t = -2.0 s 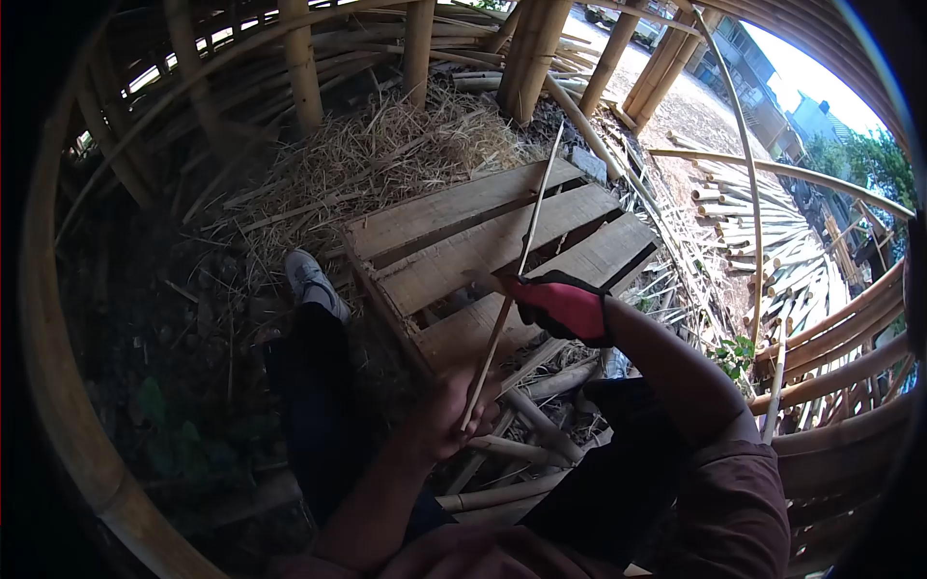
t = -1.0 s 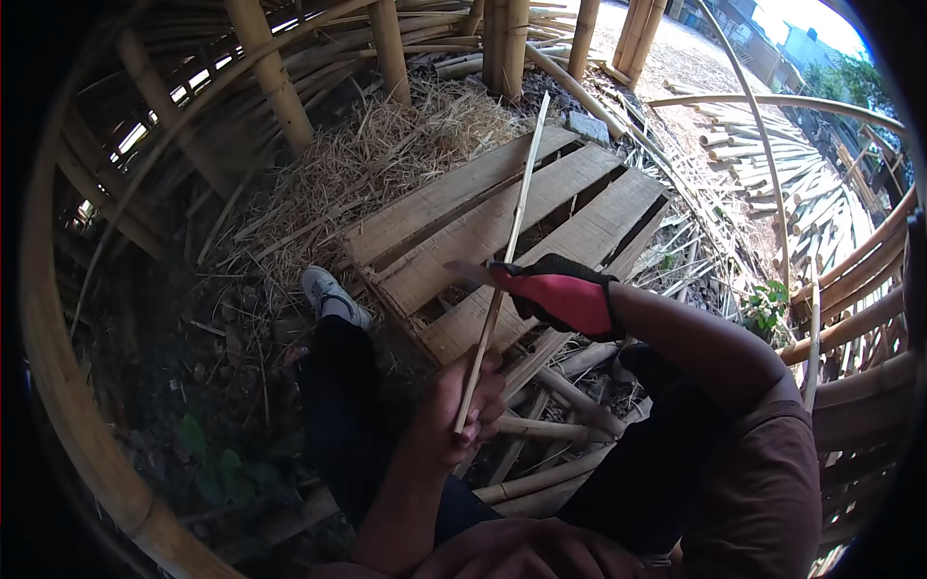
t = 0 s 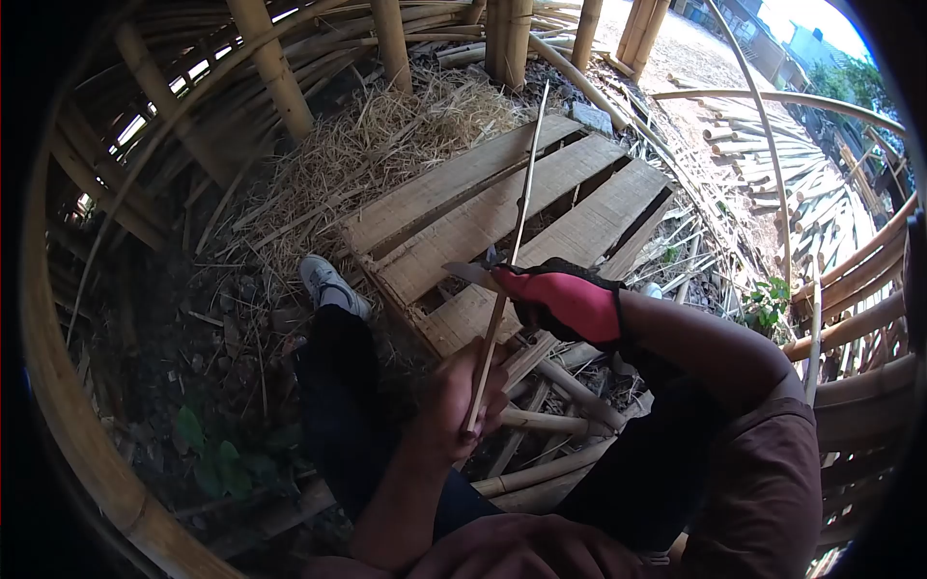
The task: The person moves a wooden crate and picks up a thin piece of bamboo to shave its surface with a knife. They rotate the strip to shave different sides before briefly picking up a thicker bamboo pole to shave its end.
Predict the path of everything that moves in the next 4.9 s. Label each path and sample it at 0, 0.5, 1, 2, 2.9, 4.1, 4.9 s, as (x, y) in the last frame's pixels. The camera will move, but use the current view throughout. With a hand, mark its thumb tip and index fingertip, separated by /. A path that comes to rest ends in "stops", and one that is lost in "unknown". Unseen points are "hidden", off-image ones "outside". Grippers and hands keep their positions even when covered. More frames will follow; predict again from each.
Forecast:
thin bamboo strip: (514, 258) (513, 258) (509, 259) (505, 249) (487, 244) (503, 252) (487, 257)
small knife: (481, 276) (478, 294) (466, 324) (502, 246) (473, 262) (485, 245) (477, 285)
left hand: (477, 339)/(496, 360) (476, 346)/(501, 368) (475, 341)/(498, 366) (473, 322)/(495, 345) (461, 299)/(483, 308) (477, 301)/(499, 321) (468, 303)/(492, 328)
right hand: (503, 268)/(528, 324) (498, 282)/(529, 336) (499, 291)/(528, 344) (533, 249)/(545, 303) (499, 260)/(518, 315) (514, 239)/(528, 304) (511, 296)/(525, 345)

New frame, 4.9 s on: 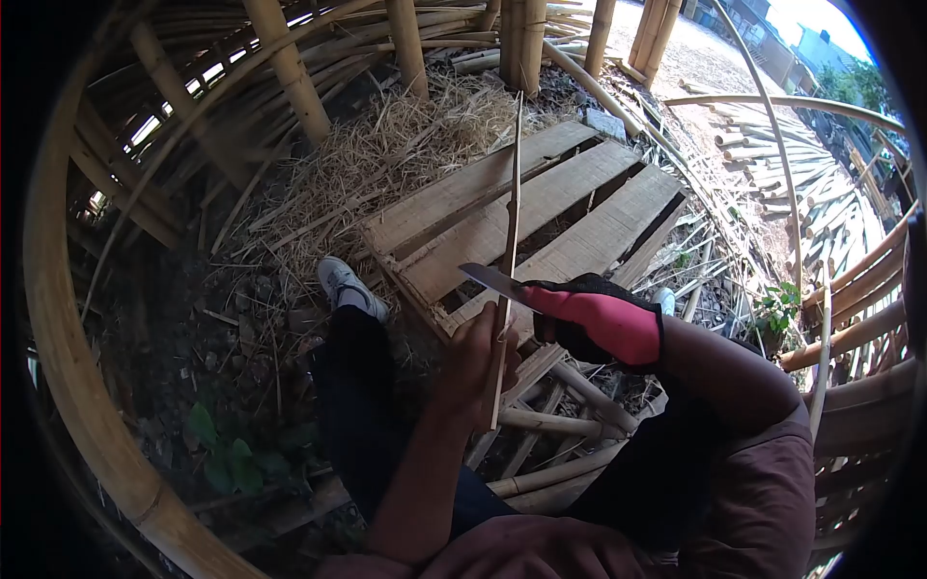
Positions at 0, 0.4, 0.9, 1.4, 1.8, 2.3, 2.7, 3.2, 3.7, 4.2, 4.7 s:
thin bamboo strip: (510, 258) (508, 255) (508, 258) (519, 260) (517, 258) (491, 248) (494, 250) (494, 252) stops
small knife: (501, 284) (480, 323) (520, 242) (496, 323) (496, 332) (521, 447) (576, 332) (582, 232) (528, 293) (686, 199) (632, 215)
left hand: (491, 302)/(514, 327) (499, 297)/(513, 323) (483, 306)/(508, 325) (502, 309)/(517, 328) (495, 297)/(519, 327) (469, 293)/(488, 312) (472, 296)/(494, 315) (474, 298)/(497, 317) unknown
right hand: (534, 294)/(546, 342) (503, 317)/(534, 362) (548, 244)/(559, 311) (558, 368)/(502, 352) (528, 361)/(508, 350) (554, 449)/(554, 430) (617, 335)/(602, 330) (602, 255)/(591, 250) (583, 304)/(553, 281) (702, 225)/(693, 199) (655, 234)/(643, 223)

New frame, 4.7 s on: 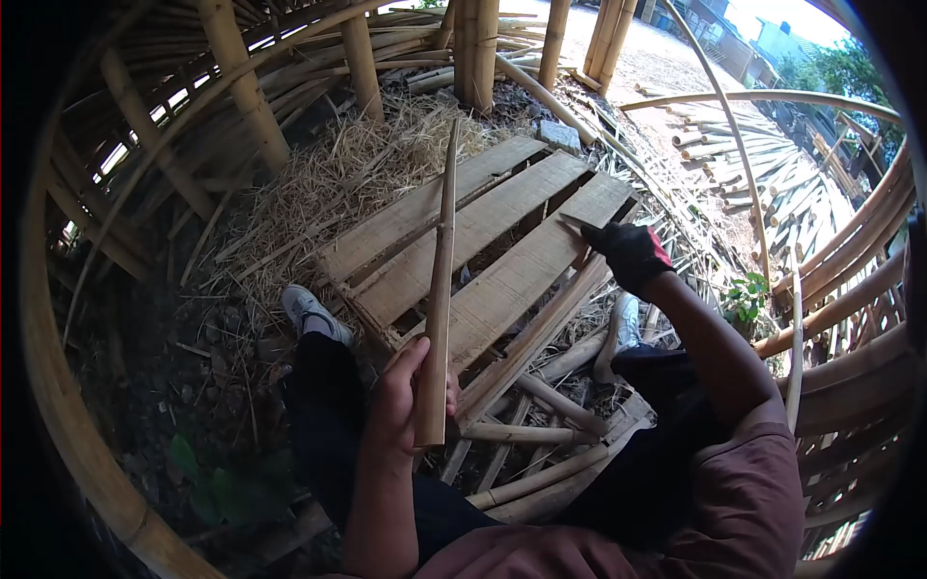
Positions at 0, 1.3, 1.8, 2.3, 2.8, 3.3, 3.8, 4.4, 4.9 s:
thin bamboo strip: (442, 278) (505, 290) (505, 296) (511, 296) (513, 294) (498, 294) stops
small knife: (579, 224) (460, 372) (480, 341) (504, 276) (529, 226) (496, 255) (486, 251) (454, 304) (484, 261)
left hand: (425, 337)/(441, 352) (464, 383)/(483, 394) (467, 385)/(483, 403) (469, 382)/(489, 405) (479, 382)/(493, 403) (463, 375)/(476, 394) (457, 378)/(468, 389) (453, 378)/(465, 388) (460, 371)/(473, 389)
right hand: (604, 241)/(592, 232) (499, 381)/(496, 369) (513, 355)/(522, 344) (529, 295)/(542, 288) (545, 240)/(560, 240) (515, 252)/(542, 284) (504, 254)/(533, 289) (471, 297)/(508, 334) (498, 258)/(529, 295)

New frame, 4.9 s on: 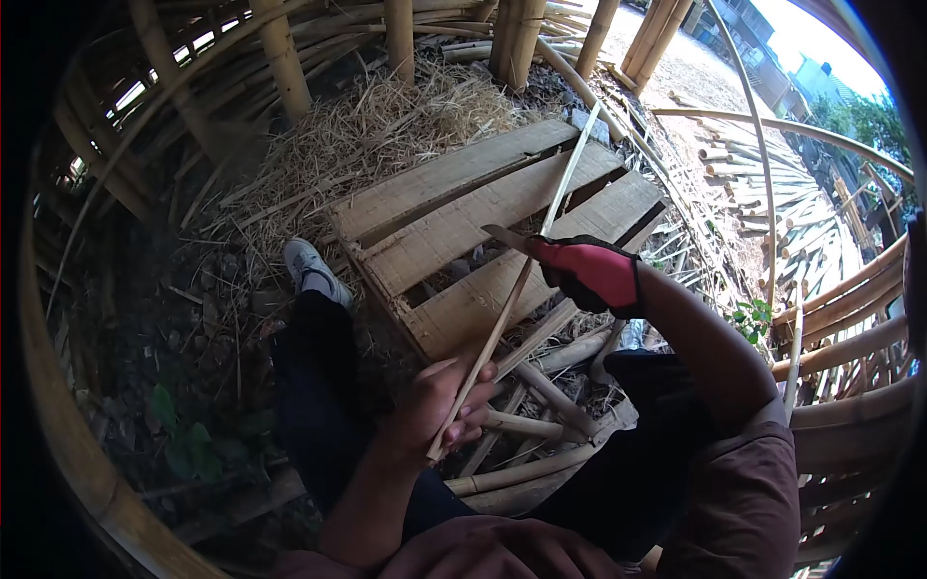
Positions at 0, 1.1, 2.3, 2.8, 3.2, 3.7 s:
small knife: (516, 242) (499, 266) (481, 276) (515, 233) (477, 286) (499, 262)
right hand: (531, 240)/(557, 284) (521, 263)/(552, 306) (498, 277)/(530, 324) (529, 241)/(553, 287) (495, 277)/(526, 327) (518, 259)/(546, 307)

